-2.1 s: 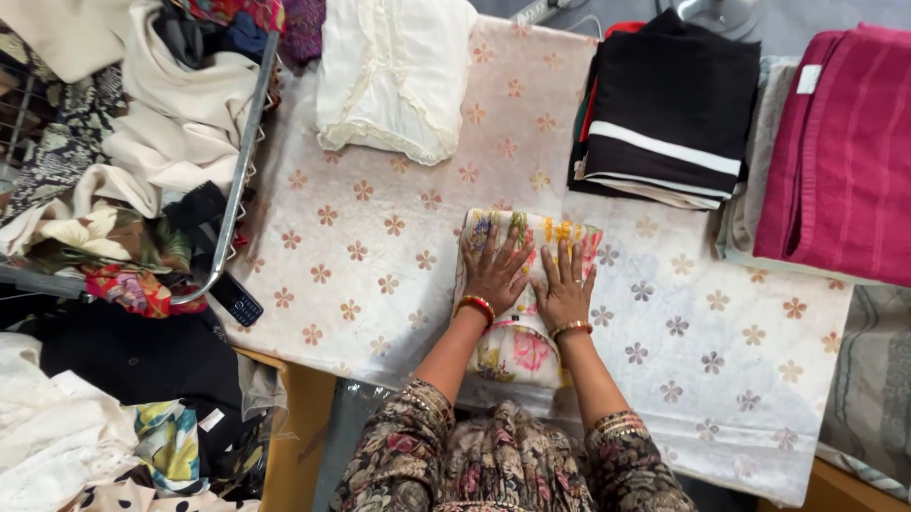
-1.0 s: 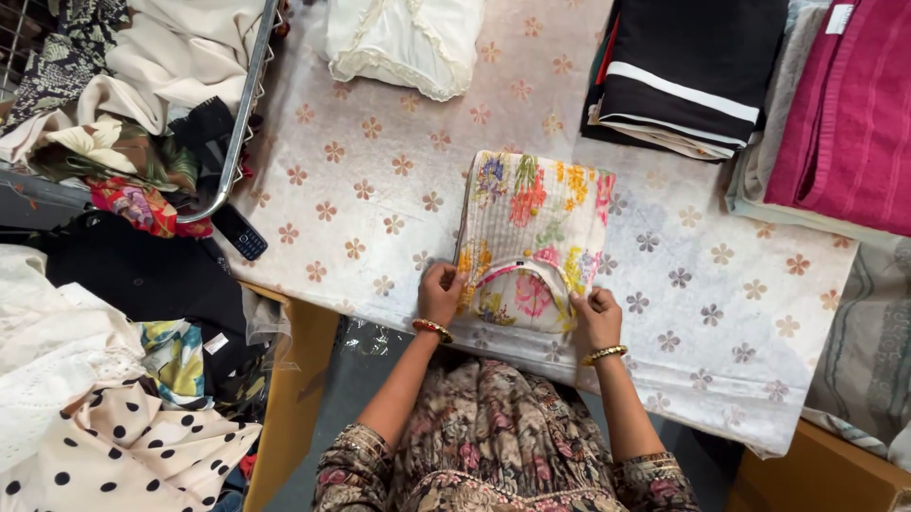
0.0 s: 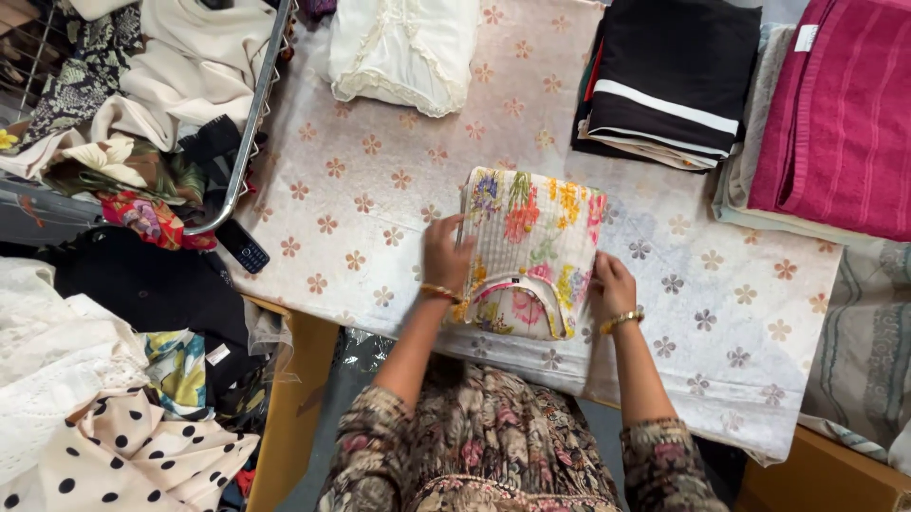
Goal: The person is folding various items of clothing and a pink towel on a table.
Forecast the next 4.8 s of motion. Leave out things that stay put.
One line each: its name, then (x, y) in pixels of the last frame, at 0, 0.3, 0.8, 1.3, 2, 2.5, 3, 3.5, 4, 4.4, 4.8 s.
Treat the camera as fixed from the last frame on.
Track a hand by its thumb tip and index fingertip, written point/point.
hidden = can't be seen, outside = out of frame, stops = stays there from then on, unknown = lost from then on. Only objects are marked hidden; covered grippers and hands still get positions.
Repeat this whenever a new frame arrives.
cream floral sleeveless dress: (528, 253) (531, 252) (534, 248) (549, 185) (531, 188) (534, 196) (538, 201) (541, 199) (533, 202) stops
left hand: (477, 240)/(463, 224) (495, 238)/(482, 215) (482, 281)/(477, 286) (505, 67)/(521, 81) (470, 278)/(454, 262) (465, 290)/(446, 266) (492, 217)/(494, 195) (489, 238)/(499, 234) (478, 286)/(484, 267) (473, 284)/(474, 267) (526, 310)/(529, 283)
right hand: (595, 261)/(593, 258) (585, 256)/(584, 252) (580, 294)/(582, 299) (658, 84)/(640, 87) (550, 303)/(558, 307) (545, 307)/(558, 289) (570, 229)/(576, 196) (579, 268)/(565, 259) (547, 294)/(544, 276) (556, 293)/(558, 279) (541, 269)/(539, 246)

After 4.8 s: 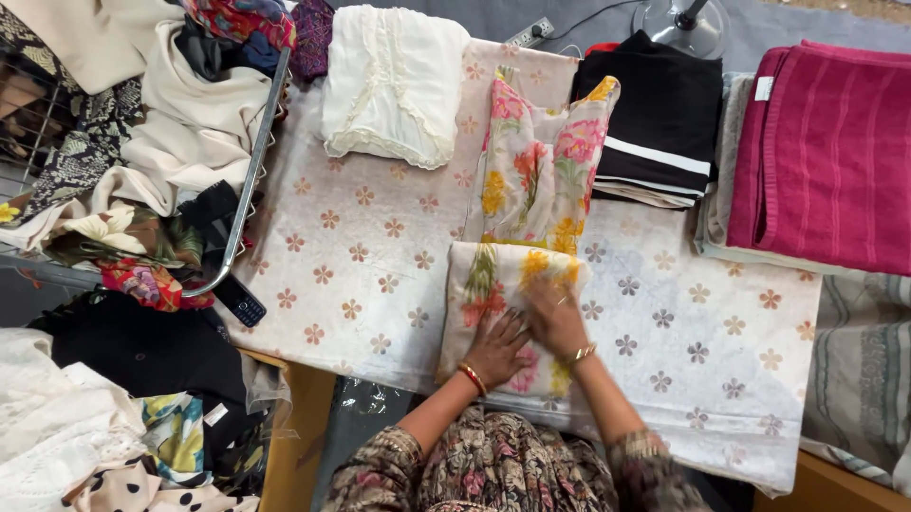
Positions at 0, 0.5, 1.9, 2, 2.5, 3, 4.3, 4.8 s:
cream floral sleeveless dress: (524, 249) (529, 234) (538, 240) (538, 239) (539, 235) (544, 237) (529, 240) (549, 238)
left hand: (527, 350)/(528, 323) (509, 276)/(501, 243) (556, 287)/(569, 268) (560, 289)/(575, 270) (572, 286)/(583, 264) (558, 251)/(559, 236) (490, 173)/(487, 155) (539, 106)/(519, 95)
right hand: (539, 310)/(536, 288) (595, 277)/(615, 255) (559, 341)/(571, 334) (557, 337)/(559, 341) (571, 325)/(575, 318) (567, 362)/(581, 354) (597, 189)/(612, 175) (620, 112)/(660, 96)

